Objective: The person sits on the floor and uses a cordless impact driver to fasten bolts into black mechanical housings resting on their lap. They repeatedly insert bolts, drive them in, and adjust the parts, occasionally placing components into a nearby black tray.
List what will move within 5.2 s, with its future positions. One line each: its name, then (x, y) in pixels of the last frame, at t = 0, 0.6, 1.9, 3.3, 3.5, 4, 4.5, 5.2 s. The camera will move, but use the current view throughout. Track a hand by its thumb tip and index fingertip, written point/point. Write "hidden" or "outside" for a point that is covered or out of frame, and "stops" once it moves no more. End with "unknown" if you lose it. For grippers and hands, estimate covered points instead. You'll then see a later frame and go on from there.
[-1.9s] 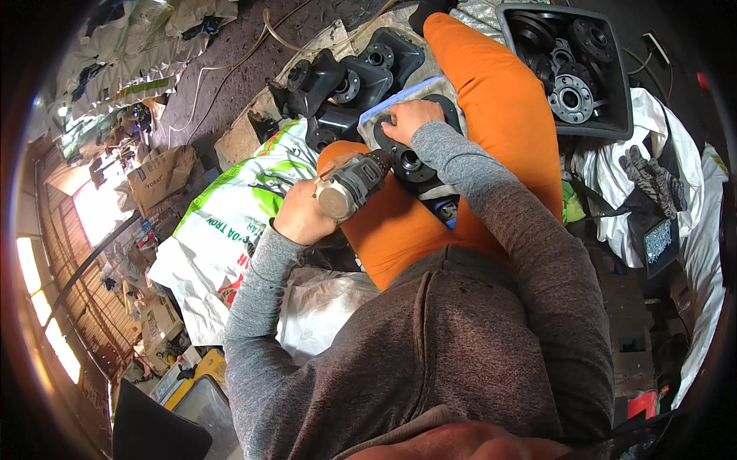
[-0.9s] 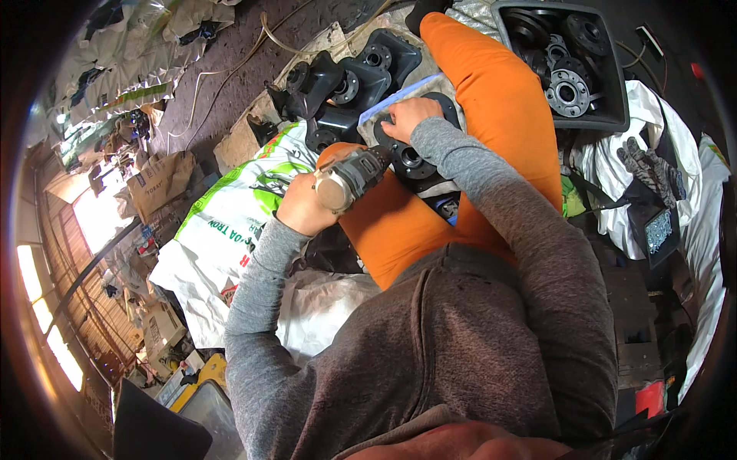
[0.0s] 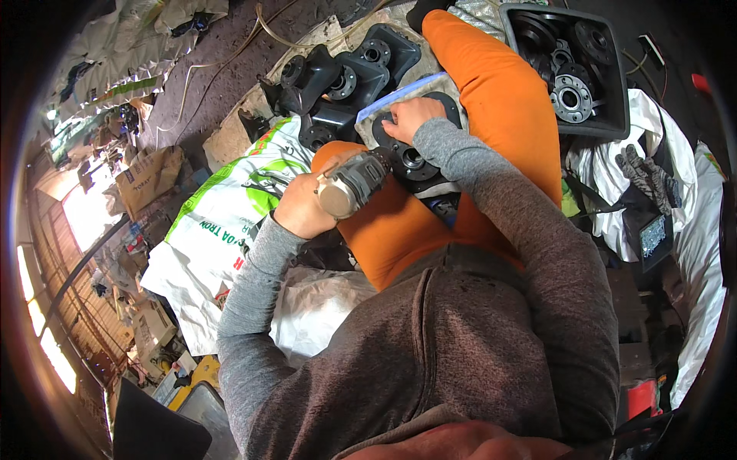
grey cordless drill: (350, 185) (358, 186) (333, 205) (407, 262) (407, 261) (390, 264) stops
black horn housing with flange: (418, 143) (418, 141) (417, 139) (420, 134) (360, 93) (330, 119) (324, 116) (324, 116)
left hand: (342, 205)/(349, 171) (348, 204)/(353, 174) (345, 232)/(344, 198) (416, 271)/(406, 235) (418, 275)/(407, 234) (167, 312)/(163, 305) (169, 209)/(166, 206) (237, 151)/(237, 134)
right hand: (385, 126)/(399, 120) (386, 126)/(397, 116) (381, 120)/(400, 110) (419, 113)/(412, 102) (331, 82)/(345, 55) (342, 129)/(330, 106) (632, 231)/(630, 226) (535, 267)/(539, 271)

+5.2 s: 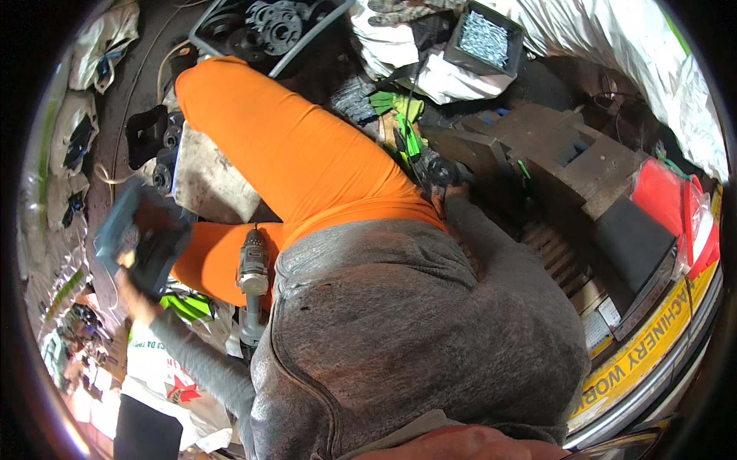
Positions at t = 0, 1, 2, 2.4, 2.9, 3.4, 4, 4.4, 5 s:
grey cordless drill: (253, 282) (262, 272) (269, 278) (269, 278) (269, 278) (269, 278) (260, 268) (256, 272) (161, 302)
black square horn housing: (143, 236) (214, 167) (214, 167) (214, 167) (214, 167) (214, 167) (214, 167) (209, 173) (203, 175)
black round flange ring: (438, 172) (291, 129) (217, 239) (234, 239) (230, 241) (248, 243) (210, 161) (201, 164) (201, 179)
left hand: (126, 281)/(123, 270) (250, 281)/(231, 267) (198, 267)/(199, 239) (233, 257)/(218, 244) (212, 248)/(219, 226) (232, 254)/(217, 226) (288, 286)/(251, 263) (285, 283)/(241, 260) (189, 290)/(174, 280)
right hand: (443, 183)/(452, 183) (296, 105)/(291, 110) (229, 236)/(243, 218) (257, 230)/(247, 220) (250, 229)/(228, 229) (242, 229)/(248, 222) (218, 155)/(227, 154) (206, 151)/(214, 154) (199, 164)/(209, 165)

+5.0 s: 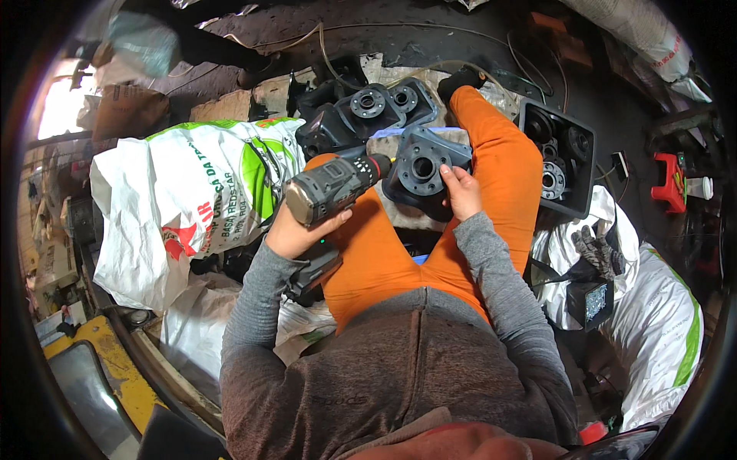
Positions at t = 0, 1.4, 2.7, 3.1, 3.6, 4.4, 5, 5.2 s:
grey cordless drill: (328, 191) (377, 124) (399, 129) (405, 130) (402, 132) (334, 229) (359, 235) (356, 242)
left hand: (349, 218)/(338, 188) (372, 156)/(369, 144) (385, 159)/(385, 138) (391, 159)/(388, 142) (386, 162)/(384, 147) (358, 256)/(353, 227) (379, 269)/(374, 231) (375, 274)/(371, 228)
right hand: (442, 165)/(436, 170) (437, 157)/(428, 164) (432, 167)/(440, 183) (431, 168)/(438, 178) (431, 167)/(439, 177) (447, 171)/(443, 159) (444, 189)/(437, 170) (438, 190)/(435, 172)

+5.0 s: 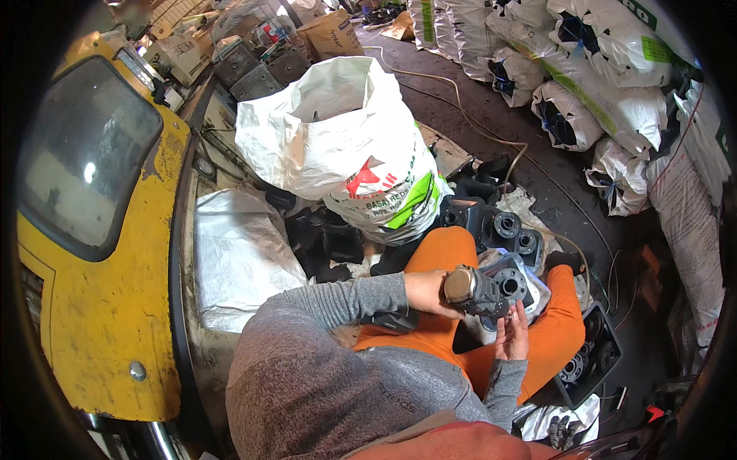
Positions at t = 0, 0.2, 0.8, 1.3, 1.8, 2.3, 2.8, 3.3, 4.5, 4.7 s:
grey cordless drill: (472, 292) (467, 295) (456, 298) (445, 313) (471, 278) (480, 275) (482, 274) (501, 269) (513, 269) (458, 309)
small silver screw: hidden hidden (498, 313) (482, 324) hidden hidden hidden hidden hidden hidden
left hand: (458, 323)/(472, 300) (452, 324)/(472, 297) (445, 317)/(473, 298) (431, 320)/(460, 304) (460, 296)/(481, 276) (466, 287)/(488, 269) (471, 286)/(496, 272) (488, 278)/(508, 265) (496, 282)/(516, 277) (443, 322)/(468, 319)
right hand: (515, 315)/(518, 302) (511, 313)/(515, 302) (506, 309)/(512, 300) (491, 317)/(496, 311) (509, 313)/(510, 311) (503, 296)/(500, 299) (507, 298)/(510, 294) (505, 301)/(510, 296) (502, 291)/(514, 293) (540, 355)/(563, 346)

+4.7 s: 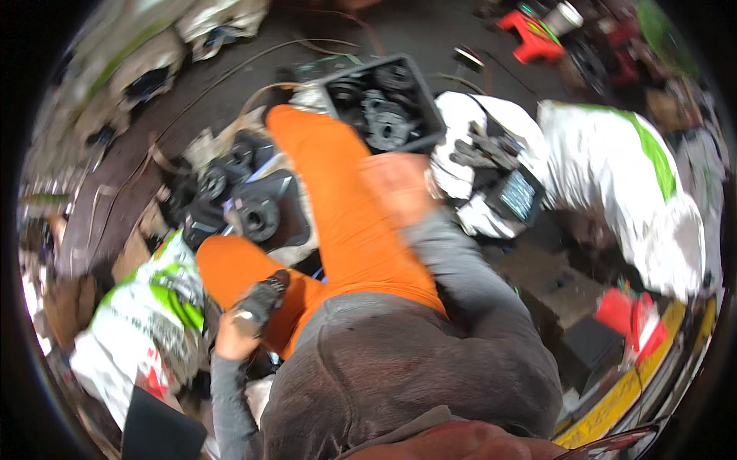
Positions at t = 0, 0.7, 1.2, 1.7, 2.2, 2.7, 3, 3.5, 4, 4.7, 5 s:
grey cordless drill: (259, 304) (278, 295) (274, 298) (237, 323) (243, 318) (244, 317) (242, 315) (242, 311) (226, 291) (227, 262) (227, 258)
small silver screw: hidden hidden hidden (289, 233) (285, 260) (271, 245) (267, 247) (263, 245) (255, 240) hidden hidden
left hand: (272, 320)/(271, 292) (293, 307)/(269, 279) (287, 309)/(263, 280) (256, 335)/(232, 309) (257, 328)/(235, 299) (257, 326)/(236, 299) (253, 324)/(231, 295) (250, 322)/(230, 292) (239, 305)/(222, 275) (226, 283)/(220, 258) (230, 280)/(223, 257)
right hand: (347, 193)/(345, 161) (478, 118)/(479, 103) (507, 136)/(507, 127) (291, 227)/(278, 224) (279, 254)/(268, 257) (272, 233)/(263, 241) (267, 235)/(259, 241) (263, 234)/(252, 239) (259, 233)/(247, 241) (284, 214)/(286, 215) (284, 213)/(286, 215)

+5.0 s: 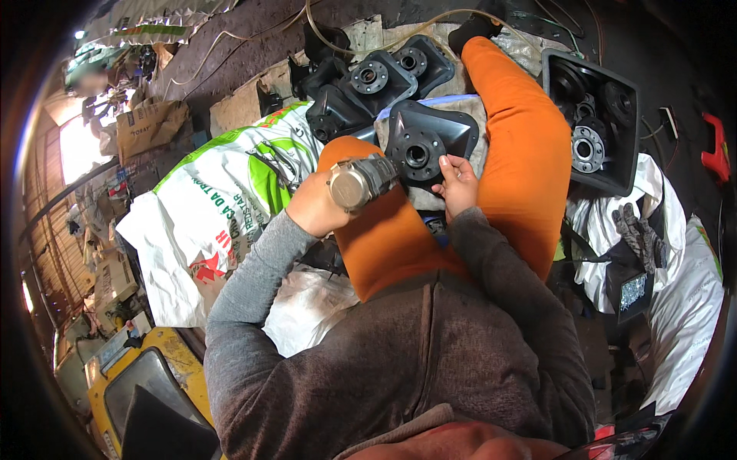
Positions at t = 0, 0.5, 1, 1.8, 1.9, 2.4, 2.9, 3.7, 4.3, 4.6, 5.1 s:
grey cordless drill: (362, 183) (367, 252) (375, 256) (382, 262) (378, 258) (369, 213) (388, 208) (354, 184) (355, 153) (360, 153) (365, 152)
small silver screw: hidden (447, 189) (445, 197) (429, 197) (427, 193) hidden hidden hidden hidden hidden hidden
left hand: (355, 209)/(357, 179) (373, 267)/(376, 230) (381, 274)/(384, 236) (371, 277)/(379, 233) (374, 270)/(377, 226) (362, 240)/(369, 201) (379, 226)/(390, 182) (359, 218)/(363, 191) (338, 187)/(341, 161) (336, 176)/(343, 151) (342, 164)/(363, 134)
right hand: (442, 158)/(441, 160) (459, 182)/(447, 174) (452, 184)/(441, 177) (432, 180)/(420, 175) (432, 177)/(418, 172) (449, 165)/(447, 161) (431, 146)/(430, 137) (432, 138)/(436, 130) (401, 121)/(405, 125) stops

